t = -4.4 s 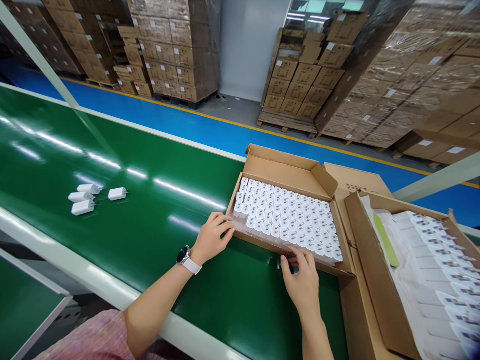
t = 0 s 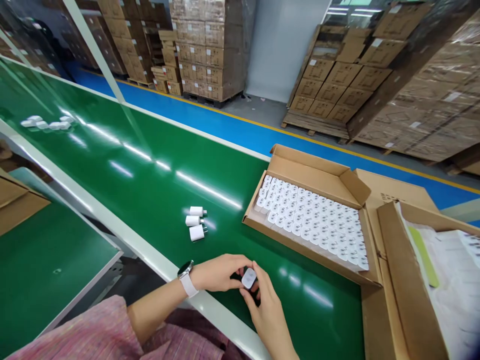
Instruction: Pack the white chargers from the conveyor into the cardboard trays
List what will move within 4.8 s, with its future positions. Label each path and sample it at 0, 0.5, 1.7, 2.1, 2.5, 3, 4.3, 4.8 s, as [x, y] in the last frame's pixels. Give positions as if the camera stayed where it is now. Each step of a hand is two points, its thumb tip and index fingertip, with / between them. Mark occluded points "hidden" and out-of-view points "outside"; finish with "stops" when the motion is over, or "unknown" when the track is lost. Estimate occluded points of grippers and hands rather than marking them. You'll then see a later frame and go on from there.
white charger: [249, 278] [262, 285] [274, 300] [293, 288] [297, 289] [298, 289] [271, 269] [287, 268]
white charger: [197, 211] [208, 220] [262, 288] [281, 275] [278, 274] [279, 273] [261, 266] hidden
pair of white chargers: [195, 227] [206, 236] [248, 276] [249, 245] [265, 208] hidden hidden hidden
left hand: [242, 291]/[255, 277] [204, 249]/[218, 220] [256, 303]/[254, 278] [241, 236]/[249, 244] [262, 220]/[257, 207] [275, 256]/[276, 236] [257, 271]/[261, 270] [261, 271]/[262, 266]
right hand: [249, 289]/[250, 265] [254, 290]/[255, 277] [261, 299]/[265, 282] [279, 282]/[281, 267] [271, 283]/[274, 268] [269, 279]/[273, 266] [260, 268]/[257, 264] [287, 276]/[277, 264]

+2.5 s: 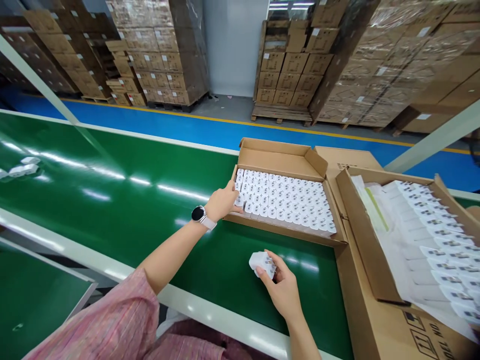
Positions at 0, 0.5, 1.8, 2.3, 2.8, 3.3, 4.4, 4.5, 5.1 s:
white charger: [265, 268] [266, 267] [244, 257] [254, 252] [305, 226] hidden hidden hidden hidden
white charger: [258, 260] [258, 259] [238, 254] hidden hidden hidden hidden hidden hidden
left hand: [241, 213]/[235, 203] [258, 244]/[256, 225] [246, 263]/[250, 261] [250, 262]/[250, 257] [250, 259]/[250, 255] [249, 257]/[249, 255] [250, 254]/[252, 256] stops
right hand: [258, 270]/[261, 255] [255, 267]/[259, 253] [246, 259]/[244, 256] [272, 259]/[262, 251] [304, 222]/[313, 224] [310, 226]/[317, 230] [274, 240]/[272, 242] stops

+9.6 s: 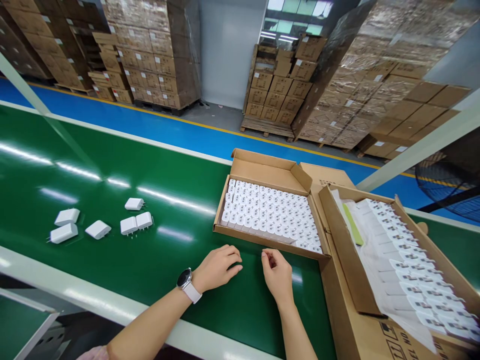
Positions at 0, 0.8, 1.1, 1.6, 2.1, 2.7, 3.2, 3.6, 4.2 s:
pair of white chargers: [137, 223] [137, 223] [137, 223] [178, 233] [217, 269] [233, 276] [246, 292] [250, 296] [255, 297]
white charger: [98, 230] [98, 230] [98, 230] [98, 230] [98, 230] [167, 252] [231, 285] [240, 290] [240, 290]
white charger: [134, 204] [134, 204] [134, 204] [134, 204] [134, 204] [134, 204] [134, 204] [202, 234] [230, 283]
white charger: [64, 233] [64, 233] [64, 233] [64, 233] [64, 233] [64, 233] [64, 233] [119, 253] [172, 272]
left hand: [240, 267]/[242, 269] [240, 267]/[242, 268] [240, 266]/[243, 268] [189, 235]/[184, 223] [225, 259]/[227, 257] [161, 260]/[176, 249] [229, 289]/[235, 271] [209, 243]/[213, 231] [168, 279]/[174, 260]
right hand: [264, 253]/[261, 255] [264, 254]/[261, 256] [264, 254]/[261, 254] [267, 254]/[264, 255] [214, 286]/[216, 254] [235, 284]/[228, 265] [243, 303]/[239, 274] [241, 293]/[236, 277] [252, 308]/[251, 280]

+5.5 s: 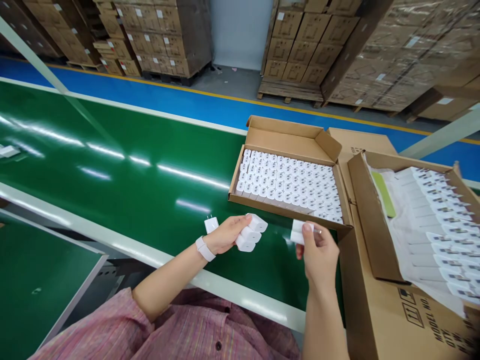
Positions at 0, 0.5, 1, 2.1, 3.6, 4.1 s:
pair of white chargers: [301, 233] [311, 209] hidden [303, 244] [300, 222] [254, 196]
white charger: [257, 223] [298, 203] hidden hidden hidden hidden
white charger: [211, 225] [211, 225] [211, 225] [211, 225] [273, 223] [242, 180]
left hand: [254, 215]/[260, 228] [291, 208]/[300, 198] [288, 208]/[293, 203] [266, 201]/[268, 202] [278, 236]/[273, 217] [253, 191]/[240, 186]
right hand: [305, 225]/[302, 226] [305, 202]/[318, 204] [303, 208]/[312, 212] [304, 246]/[305, 237] [302, 230]/[306, 218] [259, 199]/[250, 196]

